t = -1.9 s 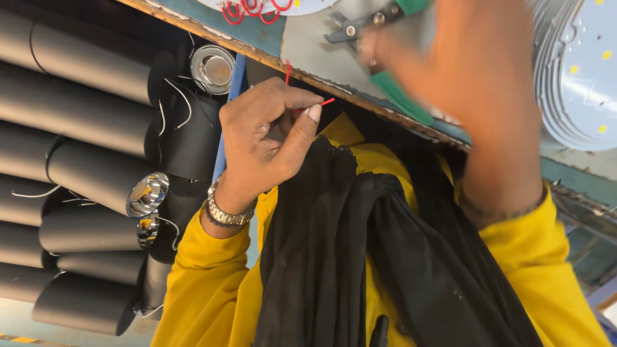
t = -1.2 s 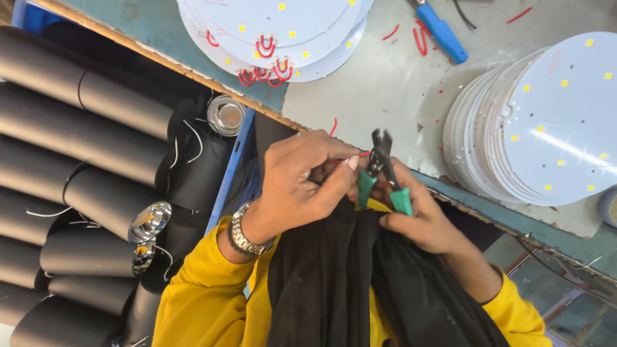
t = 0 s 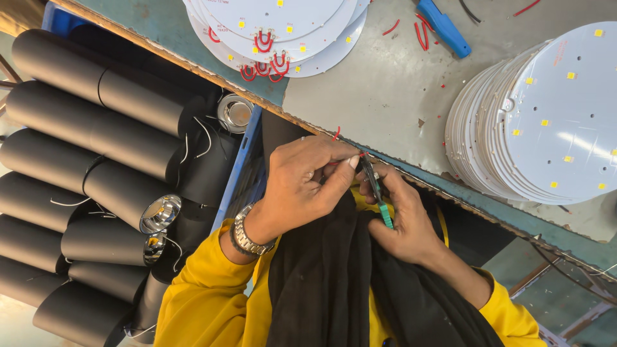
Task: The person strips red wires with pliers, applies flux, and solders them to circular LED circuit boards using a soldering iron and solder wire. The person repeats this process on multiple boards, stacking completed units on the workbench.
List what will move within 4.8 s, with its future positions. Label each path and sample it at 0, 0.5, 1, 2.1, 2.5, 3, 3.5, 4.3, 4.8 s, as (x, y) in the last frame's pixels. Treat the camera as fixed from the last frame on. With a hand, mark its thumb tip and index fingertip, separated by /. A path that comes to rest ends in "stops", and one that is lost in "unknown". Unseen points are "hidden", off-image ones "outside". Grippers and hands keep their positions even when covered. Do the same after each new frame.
green-handled wire stripper: (376, 191) (375, 189) (382, 228) (376, 95) stops
red wire: (347, 149) (346, 148) (298, 185) (341, 163) (385, 183) (400, 191) (405, 195) (497, 222) (485, 220)
small blue flux cup: hidden hidden hidden outside outside outside outside (563, 260) (550, 254)
left hand: (351, 160)/(353, 152) (352, 165)/(351, 156) (287, 194)/(280, 195) (341, 163)/(339, 159) (386, 191)/(379, 184) (404, 198)/(398, 190) (407, 200)/(406, 194) (484, 247)/(493, 243) (477, 247)/(486, 240)
right hand: (377, 221)/(361, 180) (376, 217)/(366, 185) (363, 232)/(363, 202) (344, 175)/(366, 131) outside outside (585, 264)/outside (480, 241)/outside (477, 234)/outside

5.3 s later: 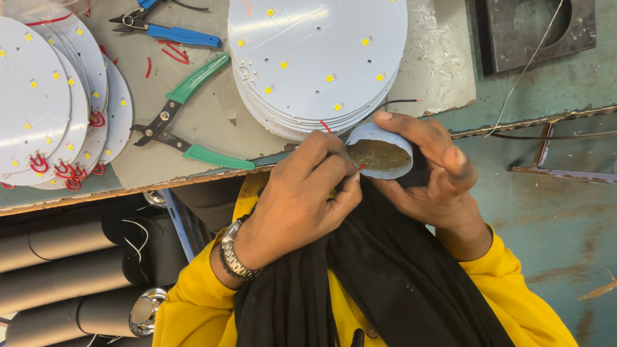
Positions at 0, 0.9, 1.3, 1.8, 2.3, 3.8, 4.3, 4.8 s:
red wire: (341, 152) (336, 156) (341, 166) (338, 163) (336, 170) (236, 81) (225, 88) (219, 100)
small blue flux cup: (379, 151) (391, 144) (393, 157) (397, 152) (394, 147) (454, 61) stops
left hand: (355, 178)/(348, 170) (348, 173)/(341, 167) (341, 169)/(337, 167) (336, 167)/(330, 164) (340, 173)/(336, 168) (252, 104)/(244, 97) (246, 99)/(234, 98) (243, 110)/(234, 110)
right hand: (363, 162)/(450, 148) (371, 156)/(470, 136) (371, 167)/(484, 161) (376, 167)/(492, 152) (372, 167)/(490, 129) (594, 81)/(601, 49) unknown

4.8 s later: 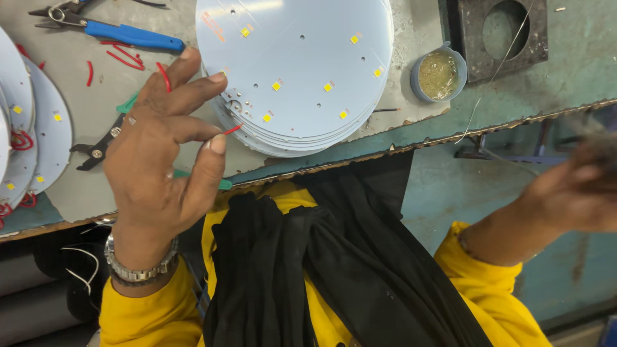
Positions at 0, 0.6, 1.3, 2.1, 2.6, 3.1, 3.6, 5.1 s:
red wire: (193, 118) (178, 128) (179, 130) (184, 128) (188, 127) (190, 127) (188, 127) (231, 81)
blue soldering iron: hidden (522, 157) (515, 145) (506, 188) (505, 191) (509, 190) (512, 184) (489, 69)
left hand: (222, 128)/(212, 128) (211, 136)/(199, 137) (208, 137)/(199, 139) (216, 137)/(204, 138) (217, 136)/(208, 137) (221, 136)/(210, 135) (221, 136)/(208, 136) (253, 109)/(238, 108)

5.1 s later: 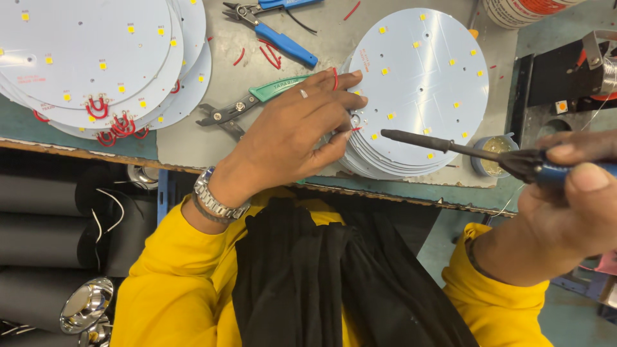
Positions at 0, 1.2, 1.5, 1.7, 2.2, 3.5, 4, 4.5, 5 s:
red wire: (341, 106) (347, 102) (348, 102) (349, 101) (348, 101) (321, 115) (351, 90) (337, 114) (337, 122)
blue soldering iron: (540, 169) (516, 138) (508, 145) (504, 146) (508, 140) hidden hidden outside hidden
left hand: (347, 133)/(339, 127) (347, 134)/(350, 113) (347, 131)/(355, 105) (347, 132)/(355, 104) (348, 131)/(355, 103) (314, 129)/(312, 106) (344, 131)/(342, 114) (324, 135)/(326, 115) (329, 135)/(325, 119)
right hand: (591, 182)/(566, 179) (543, 135)/(539, 136) (520, 137)/(523, 137) (523, 141)/(522, 141) (527, 136)/(528, 134) outside (404, 150)/(411, 118) (345, 116)/(344, 94) (346, 121)/(354, 110)

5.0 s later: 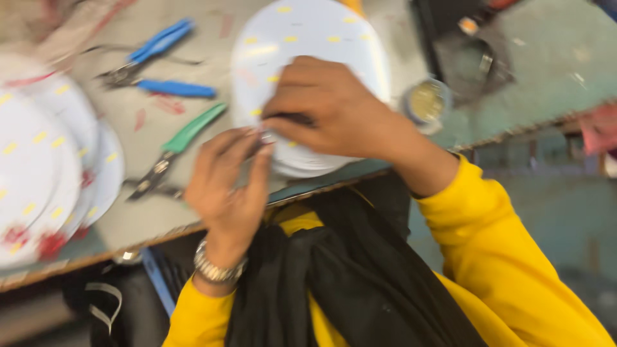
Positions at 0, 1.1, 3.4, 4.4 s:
red wire: (264, 133) (276, 122) (291, 88) (283, 94)
blue-handled cutters: (148, 70) (148, 70) hidden (346, 104)
left hand: (265, 146)/(252, 134) (278, 137)/(267, 118) (291, 111)/(285, 111) (291, 116)/(287, 124)
right hand: (273, 128)/(274, 115) (291, 115)/(293, 101) outside (352, 124)/(352, 108)

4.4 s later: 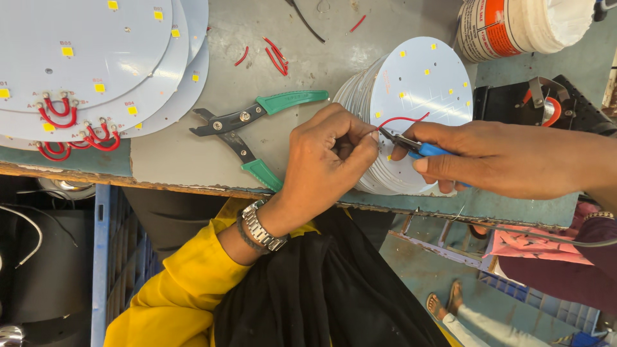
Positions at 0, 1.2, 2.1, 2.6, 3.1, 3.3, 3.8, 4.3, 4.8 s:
green-handled wire stripper: (253, 123) (253, 123) (253, 123) (253, 123) (351, 196) (459, 134) (424, 160) stops
blue-handled cutters: (424, 150) (425, 150) (363, 76) (314, 18) stops
left hand: (374, 137)/(363, 141) (375, 140)/(366, 140) (351, 151)/(367, 127) (167, 187)/(174, 173) (198, 188)/(204, 175) (345, 172)/(344, 148) (371, 148)/(368, 143) (370, 148)/(367, 145) (373, 148)/(368, 148)
right hand: (414, 168)/(401, 151) (405, 166)/(412, 160) unknown

